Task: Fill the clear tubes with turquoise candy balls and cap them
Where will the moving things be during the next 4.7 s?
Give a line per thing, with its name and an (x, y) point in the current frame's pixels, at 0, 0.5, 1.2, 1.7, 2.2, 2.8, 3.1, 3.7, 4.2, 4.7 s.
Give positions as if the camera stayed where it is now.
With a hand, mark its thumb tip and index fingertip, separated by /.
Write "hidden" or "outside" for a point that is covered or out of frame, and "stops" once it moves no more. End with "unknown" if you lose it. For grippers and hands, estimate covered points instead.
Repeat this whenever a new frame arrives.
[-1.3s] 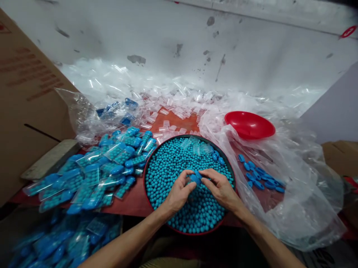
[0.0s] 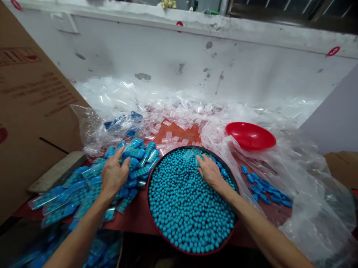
bunch of clear tubes: hidden (188, 157) (189, 185) (190, 187) (187, 174) (189, 189) (192, 181) (196, 190) stops
left hand: (129, 157)/(123, 146) (186, 177)/(190, 162) (190, 188)/(193, 184) (189, 197)/(190, 181) (187, 192)/(188, 181) (189, 197)/(190, 187) (191, 193)/(194, 180) (194, 199)/(196, 181) (191, 200)/(194, 187) (192, 200)/(194, 189)
right hand: (200, 168)/(197, 157) (201, 167)/(196, 166) (204, 163)/(202, 158) (192, 172)/(192, 175) (190, 173)/(184, 167) (196, 156)/(194, 144) (196, 171)/(191, 166) (201, 183)/(196, 181) (207, 164)/(208, 161) unknown

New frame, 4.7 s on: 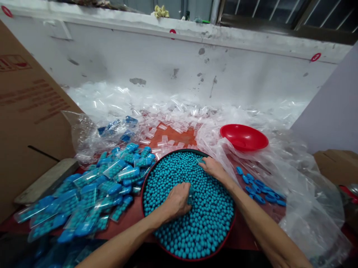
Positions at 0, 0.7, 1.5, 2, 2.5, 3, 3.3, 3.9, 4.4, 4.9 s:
bunch of clear tubes: (190, 196) (190, 192) (195, 191) (195, 191) (196, 193) (195, 195) (195, 196) (175, 184) (167, 184) (177, 187)
left hand: (187, 205)/(190, 193) (190, 203)/(191, 186) (193, 203)/(191, 177) (196, 204)/(192, 178) (199, 214)/(195, 180) (203, 212)/(194, 187) (199, 218)/(195, 185) (177, 192)/(174, 173) (169, 190)/(165, 175) (178, 194)/(175, 179)

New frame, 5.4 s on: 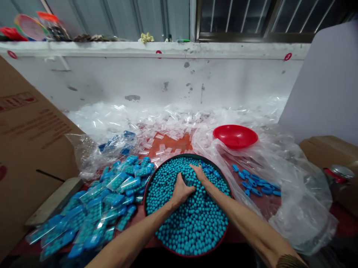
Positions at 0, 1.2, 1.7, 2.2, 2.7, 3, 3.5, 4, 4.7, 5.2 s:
bunch of clear tubes: (188, 179) (188, 184) (187, 183) (184, 183) (182, 186) (182, 184) (184, 185) (182, 182) (189, 181) (181, 180)
left hand: (195, 186)/(184, 172) (196, 197)/(188, 173) (195, 198)/(185, 173) (188, 194)/(182, 177) (186, 195)/(181, 179) (187, 194)/(181, 177) (186, 197)/(183, 179) (186, 195)/(178, 176) (192, 193)/(186, 179) (171, 214)/(174, 212)

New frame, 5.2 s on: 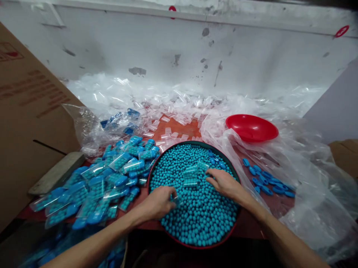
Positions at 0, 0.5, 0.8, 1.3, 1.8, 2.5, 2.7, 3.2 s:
clear tubes of turquoise candy: (175, 198) (196, 195) (201, 195) (199, 190) (199, 201) (198, 195) (195, 194) (193, 194)
left hand: (176, 204)/(179, 201) (200, 203)/(202, 197) (203, 202)/(204, 194) (200, 204)/(198, 184) (196, 213)/(199, 191) (202, 202)/(199, 199) (201, 198)/(196, 200) (199, 195)/(194, 191)
right hand: (205, 179)/(204, 179) (202, 187)/(200, 186) (209, 187)/(203, 181) (214, 183)/(211, 181) (205, 196)/(204, 194) (206, 189)/(201, 189) (217, 165)/(215, 162) (234, 169)/(230, 167)

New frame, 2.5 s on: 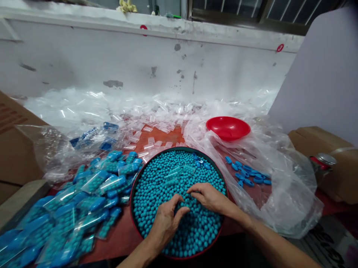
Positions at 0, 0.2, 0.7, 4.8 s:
left hand: (188, 207)/(185, 205) (186, 203)/(183, 206) (185, 200)/(181, 198) (189, 201)/(184, 198)
right hand: (191, 192)/(186, 194) (201, 167)/(199, 164) (216, 168)/(213, 167) (245, 174)/(246, 170)

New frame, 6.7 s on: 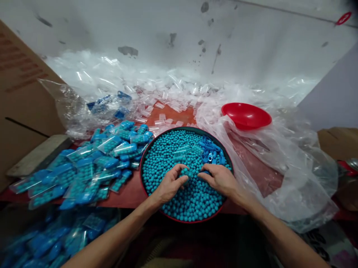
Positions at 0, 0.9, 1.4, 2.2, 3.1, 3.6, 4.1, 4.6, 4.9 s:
clear tubes of turquoise candy: (187, 174) (184, 172) (183, 172) (184, 176) (179, 175) (120, 143) hidden hidden hidden
blue cap: hidden hidden hidden (194, 169) (180, 171) hidden hidden hidden hidden
clear tube of turquoise candy: hidden hidden hidden hidden hidden (180, 159) (182, 161) (179, 173) (181, 173)
blue cap: hidden hidden hidden hidden hidden hidden hidden (202, 154) (201, 162)
left hand: (189, 178)/(188, 171) (186, 177)/(187, 167) (185, 176)/(186, 162) (186, 177)/(186, 169) (181, 175)/(182, 170) (137, 149)/(134, 138) (180, 165)/(181, 163) (182, 169)/(183, 167) (184, 171)/(185, 169)
right hand: (200, 176)/(201, 176) (190, 172)/(182, 167) (190, 171)/(184, 173) (195, 169)/(192, 162) (178, 191)/(181, 165) (189, 164)/(187, 159) (186, 169)/(183, 165) (202, 161)/(202, 157) (201, 165)/(198, 160)

